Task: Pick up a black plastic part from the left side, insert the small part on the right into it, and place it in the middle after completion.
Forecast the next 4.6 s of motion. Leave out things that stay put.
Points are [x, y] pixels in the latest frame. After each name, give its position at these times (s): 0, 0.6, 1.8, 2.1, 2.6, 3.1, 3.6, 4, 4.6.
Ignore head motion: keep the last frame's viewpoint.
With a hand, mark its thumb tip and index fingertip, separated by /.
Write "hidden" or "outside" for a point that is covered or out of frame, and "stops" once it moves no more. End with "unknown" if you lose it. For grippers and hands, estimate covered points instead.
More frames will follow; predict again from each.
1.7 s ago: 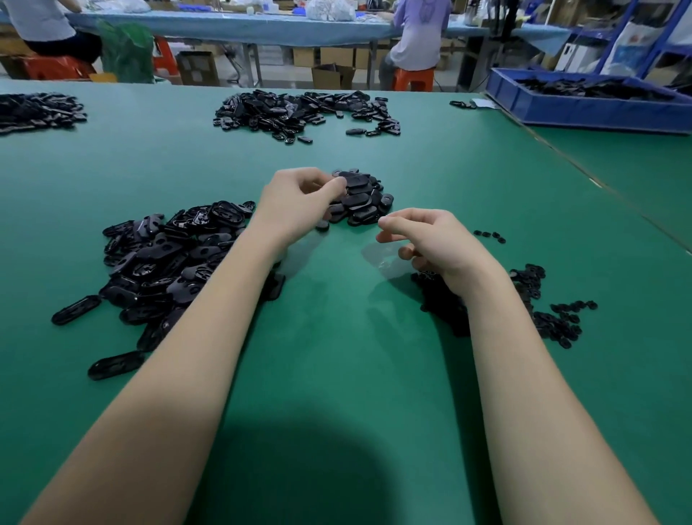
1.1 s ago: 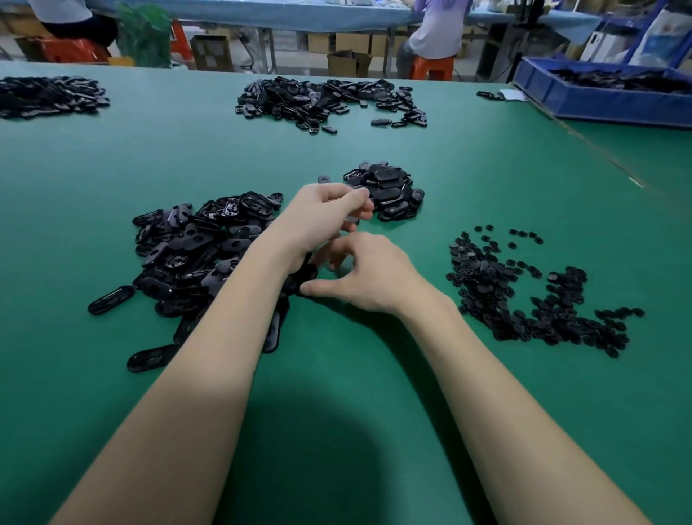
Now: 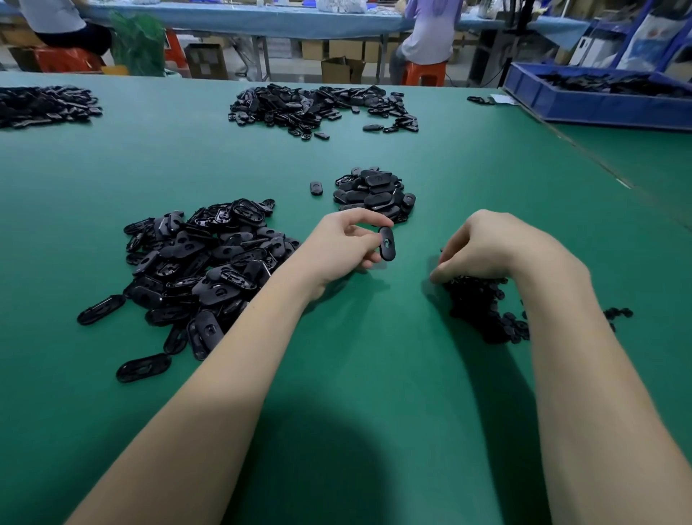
black oval plastic shell: [387, 244] [386, 243] [382, 228] [384, 230] [382, 227] [377, 226] [378, 228] [379, 231] [385, 212]
small black round insert: hidden [406, 253] [389, 228] [389, 231] hidden hidden hidden hidden hidden
left hand: [376, 239]/[389, 229] [374, 246]/[379, 231] [385, 241]/[371, 227] [386, 244]/[374, 228] [382, 234]/[375, 218] [379, 238]/[382, 224] [380, 241]/[383, 228] [380, 243]/[383, 229] [378, 216]/[381, 207]
right hand: [428, 279]/[440, 272] [409, 246]/[409, 255] [393, 222]/[390, 224] [393, 228]/[399, 222] [382, 224]/[389, 228] [386, 236]/[395, 237] [387, 236]/[397, 238] [388, 240]/[398, 241] [399, 220]/[404, 216]

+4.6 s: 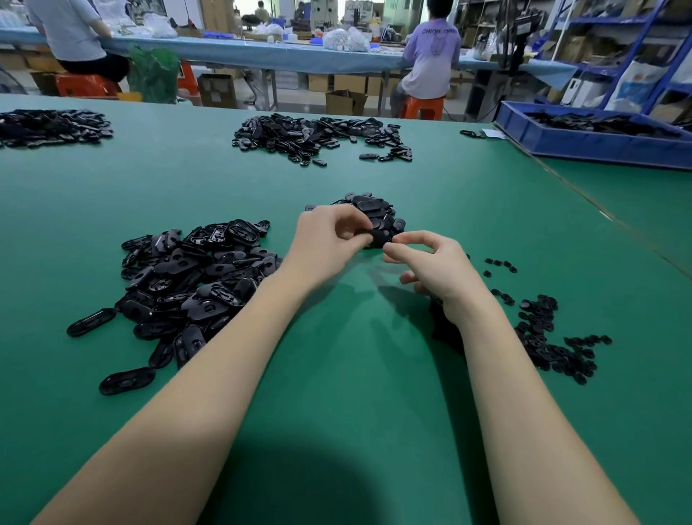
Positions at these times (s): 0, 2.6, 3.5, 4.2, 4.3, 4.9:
black oval plastic shell: hidden [309, 250] [384, 265] [378, 263] stops
small black round insert: hidden hidden hidden [416, 270] [403, 258] [381, 260]
left hand: [367, 239]/[370, 231] [381, 277]/[377, 281] [381, 270]/[383, 256] [377, 270]/[377, 254] stops
right hand: [386, 244]/[392, 241] [312, 240]/[303, 233] [435, 287]/[432, 288] [419, 270]/[415, 269] [407, 262]/[404, 258] [384, 261]/[385, 259]

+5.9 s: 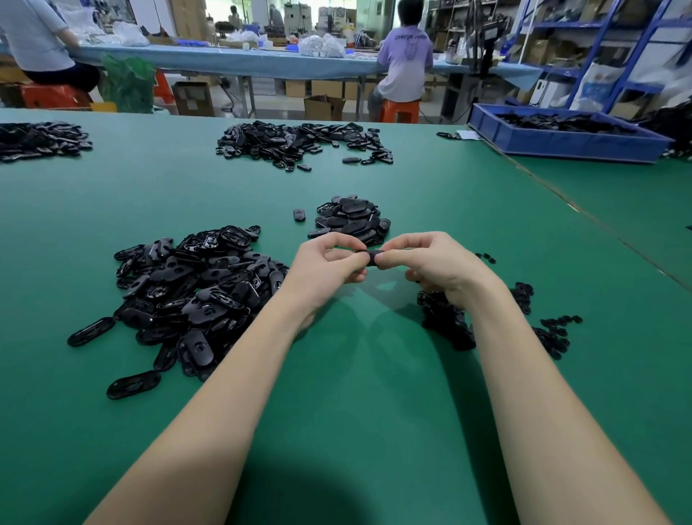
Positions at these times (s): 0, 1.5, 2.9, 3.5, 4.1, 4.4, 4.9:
black oval plastic shell: [371, 259] [352, 208] hidden hidden hidden hidden hidden
black oval plastic shell: hidden hidden hidden [287, 285] [378, 271] [381, 272] [374, 259]
left hand: [366, 258]/[364, 253] [354, 213]/[348, 209] [294, 286]/[299, 270] [288, 265]/[300, 254] [367, 275]/[372, 260] [371, 278]/[377, 262] [359, 275]/[364, 253]
right hand: [371, 259]/[379, 257] [386, 253]/[388, 259] [336, 285]/[340, 288] [337, 285]/[341, 288] [382, 270]/[385, 269] [397, 265]/[398, 267] [416, 290]/[416, 288]

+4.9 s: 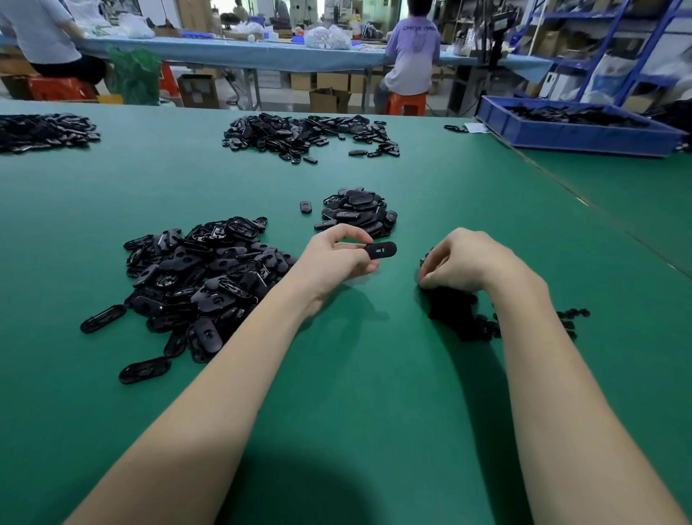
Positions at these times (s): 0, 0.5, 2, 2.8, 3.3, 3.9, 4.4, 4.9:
black oval plastic shell: [379, 250] [372, 243] [372, 242] [371, 240] [376, 246] [370, 244] [373, 246] [357, 237]
left hand: [365, 266]/[370, 245] [365, 258]/[378, 236] [377, 254]/[371, 234] [376, 249]/[374, 235] [370, 251]/[369, 241] [373, 254]/[374, 244] [369, 257]/[372, 241] [355, 243]/[351, 234]
right hand: [421, 282]/[422, 280] [386, 248]/[385, 244] [380, 242]/[383, 240] [376, 243]/[386, 243] [376, 248]/[381, 244] [376, 249]/[386, 249] [382, 249]/[388, 247] [406, 249]/[410, 257]

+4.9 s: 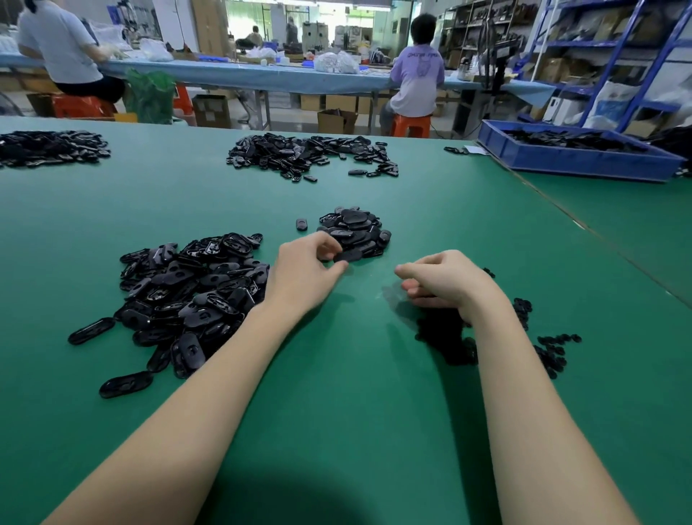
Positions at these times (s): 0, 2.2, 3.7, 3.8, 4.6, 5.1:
black oval plastic shell: hidden [309, 242] [364, 277] [363, 277] [369, 269] [371, 271]
small black round insert: hidden hidden [412, 284] [410, 284] [387, 266] [382, 269]
left hand: [345, 262]/[342, 252] [365, 297]/[358, 290] [353, 285]/[356, 272] [353, 285]/[356, 272] [362, 280]/[365, 264] [363, 279]/[367, 264]
right hand: [396, 268]/[400, 277] [314, 249]/[304, 226] [423, 289]/[415, 289] [422, 289]/[416, 289] [387, 269]/[384, 261] [387, 271]/[381, 267]

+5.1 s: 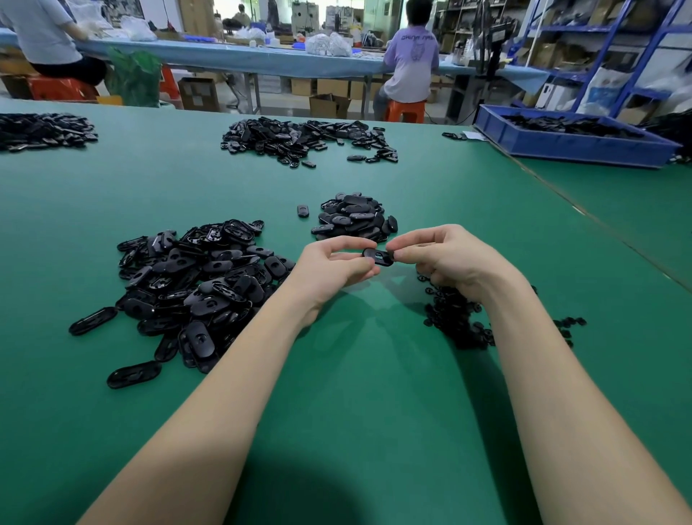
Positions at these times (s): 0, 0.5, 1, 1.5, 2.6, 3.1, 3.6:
black oval plastic shell: [377, 257] [376, 258] [375, 260] [372, 249] [365, 261] [364, 260] [370, 257]
right hand: [393, 257]/[388, 253] [382, 256]/[396, 246] [378, 258]/[391, 252] [377, 244]/[386, 242] [373, 265]/[380, 268] [369, 263]/[378, 264] [380, 251]/[386, 251]

